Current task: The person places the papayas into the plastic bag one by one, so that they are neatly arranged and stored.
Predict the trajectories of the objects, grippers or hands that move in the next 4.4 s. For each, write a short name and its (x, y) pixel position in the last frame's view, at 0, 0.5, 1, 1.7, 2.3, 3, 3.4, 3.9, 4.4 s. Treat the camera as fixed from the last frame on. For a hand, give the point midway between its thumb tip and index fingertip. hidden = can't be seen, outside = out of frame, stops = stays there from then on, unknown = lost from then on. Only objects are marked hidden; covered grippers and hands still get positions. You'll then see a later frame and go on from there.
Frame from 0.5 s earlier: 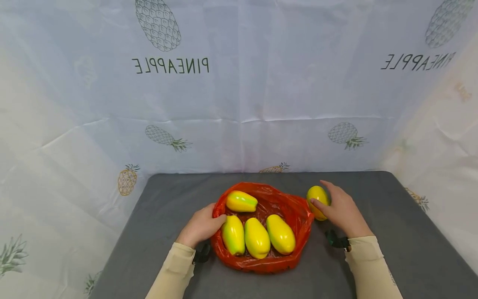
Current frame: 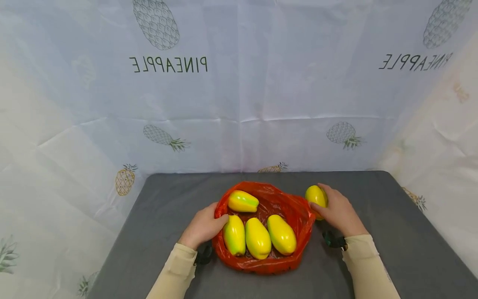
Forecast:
yellow papaya: (317, 201) (317, 201) (319, 199) (319, 195) (316, 189) (278, 193) (270, 202) stops
right hand: (316, 196) (316, 196) (317, 195) (316, 193) (313, 186) (275, 193) (267, 204) stops

